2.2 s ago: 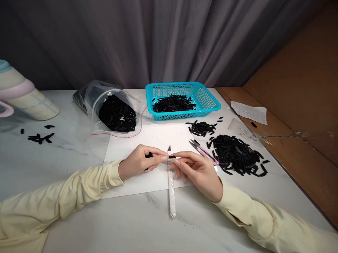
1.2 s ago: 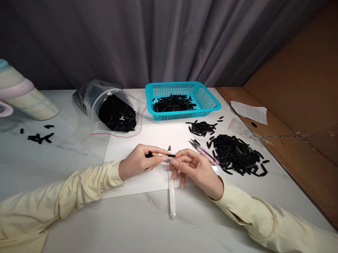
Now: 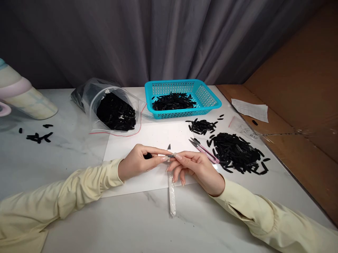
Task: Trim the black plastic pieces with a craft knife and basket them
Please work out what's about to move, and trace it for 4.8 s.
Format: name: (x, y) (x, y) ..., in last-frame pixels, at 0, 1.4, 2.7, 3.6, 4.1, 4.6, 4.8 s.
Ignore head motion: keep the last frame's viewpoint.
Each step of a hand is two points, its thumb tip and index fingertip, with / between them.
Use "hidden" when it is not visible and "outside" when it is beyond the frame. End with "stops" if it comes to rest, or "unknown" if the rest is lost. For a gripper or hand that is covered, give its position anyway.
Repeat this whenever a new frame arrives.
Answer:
bunch of black plastic pieces: (148, 156) (147, 154) (149, 158) (149, 161) (148, 159) (150, 160) (151, 164)
small black plastic piece: (171, 156) (179, 147) hidden hidden hidden hidden hidden
small black plastic piece: hidden hidden (156, 160) (171, 168) (171, 165) (173, 168) (176, 171)
left hand: (167, 158)/(172, 156) (165, 154)/(172, 152) (163, 173)/(174, 151) (166, 171)/(173, 168) (166, 169)/(171, 166) (168, 170)/(171, 169) (169, 174)/(173, 175)
right hand: (176, 155)/(170, 163) (186, 148)/(182, 156) (160, 157)/(156, 162) (183, 169)/(173, 172) (180, 168)/(173, 168) (173, 173)/(169, 168) (171, 172)/(175, 172)

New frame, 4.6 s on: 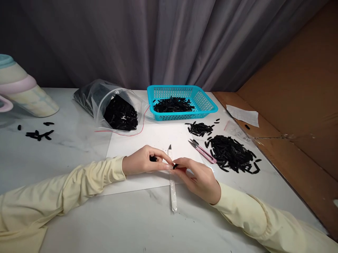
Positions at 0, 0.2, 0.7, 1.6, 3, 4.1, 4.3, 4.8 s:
bunch of black plastic pieces: (153, 158) (154, 162) (152, 160) (151, 159) (151, 158) (150, 157) (150, 157) (147, 165)
small black plastic piece: (175, 166) (178, 168) (177, 166) (175, 162) (175, 161) (175, 160) (175, 159) (173, 157)
left hand: (170, 168)/(173, 167) (172, 171)/(175, 172) (170, 165)/(175, 172) (170, 162)/(176, 166) (170, 160)/(176, 165) (169, 160)/(177, 161) stops
right hand: (175, 170)/(172, 165) (174, 169)/(177, 169) (173, 171)/(175, 165) (174, 165)/(166, 158) (174, 163)/(163, 158) (175, 163)/(163, 157) (176, 163)/(163, 159) (178, 157)/(172, 171)

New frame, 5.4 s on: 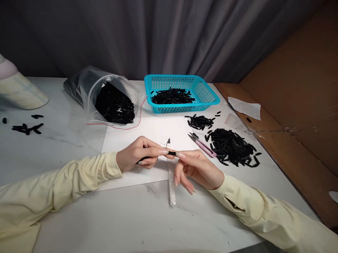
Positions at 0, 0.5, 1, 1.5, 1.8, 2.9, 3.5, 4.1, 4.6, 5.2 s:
bunch of black plastic pieces: (142, 160) (142, 160) (143, 152) (139, 147) (138, 145) (148, 148) (144, 157) (144, 157) (145, 158) (148, 153)
small black plastic piece: (172, 153) (172, 153) (202, 119) hidden hidden hidden hidden hidden hidden hidden
left hand: (166, 152)/(174, 159) (167, 152)/(174, 160) (164, 139)/(169, 153) (157, 128)/(162, 138) (155, 126)/(159, 134) (169, 153)/(173, 153) (167, 151)/(171, 152) (168, 153)/(169, 157) (168, 152)/(168, 160) (169, 152)/(170, 162)
right hand: (177, 154)/(178, 175) (176, 154)/(171, 169) (208, 119)/(202, 124) (168, 159)/(161, 156) (138, 163)/(137, 161) (180, 152)/(179, 156) (183, 154)/(175, 150) (178, 158)/(173, 155) (178, 158)/(173, 159) (179, 157)/(173, 164)

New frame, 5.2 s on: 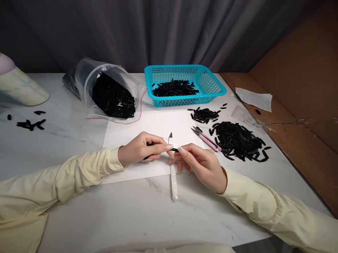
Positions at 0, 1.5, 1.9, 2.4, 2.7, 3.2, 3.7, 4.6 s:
bunch of black plastic pieces: (149, 148) (148, 151) (148, 151) (151, 145) (141, 138) (142, 144) (142, 142) (147, 154)
small black plastic piece: (174, 150) (172, 151) (174, 149) (175, 147) (207, 57) hidden hidden hidden
left hand: (171, 147)/(172, 157) (170, 146)/(171, 159) (171, 146)/(172, 156) (172, 149)/(174, 152) (157, 118)/(160, 133) (155, 124)/(151, 133) (157, 124)/(151, 134) (172, 143)/(160, 161)
right hand: (181, 151)/(176, 159) (178, 153)/(173, 160) (178, 155)/(174, 154) (182, 151)/(177, 150) (211, 76)/(209, 61) (147, 137)/(142, 138) (149, 131)/(145, 137) (179, 150)/(176, 152)

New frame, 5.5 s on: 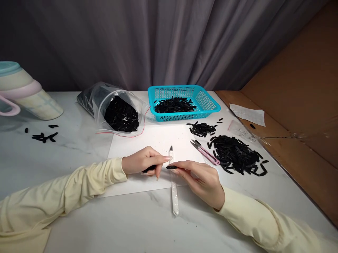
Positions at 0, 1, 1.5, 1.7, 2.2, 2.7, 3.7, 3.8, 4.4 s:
small black plastic piece: (171, 167) (170, 166) (173, 166) (175, 166) (178, 157) (178, 153) (171, 163) (172, 164) (172, 161)
left hand: (170, 158)/(157, 179) (170, 160)/(159, 182) (172, 156)/(166, 180) (172, 161)/(163, 180) (171, 162)/(165, 177) (171, 156)/(168, 176) (173, 157)/(166, 170) stops
right hand: (177, 170)/(173, 168) (172, 171)/(171, 167) (176, 174)/(169, 163) (177, 172)/(172, 164) (182, 153)/(177, 159) (183, 151)/(179, 153) (176, 167)/(172, 157) (176, 167)/(173, 158) (176, 167)/(173, 162)

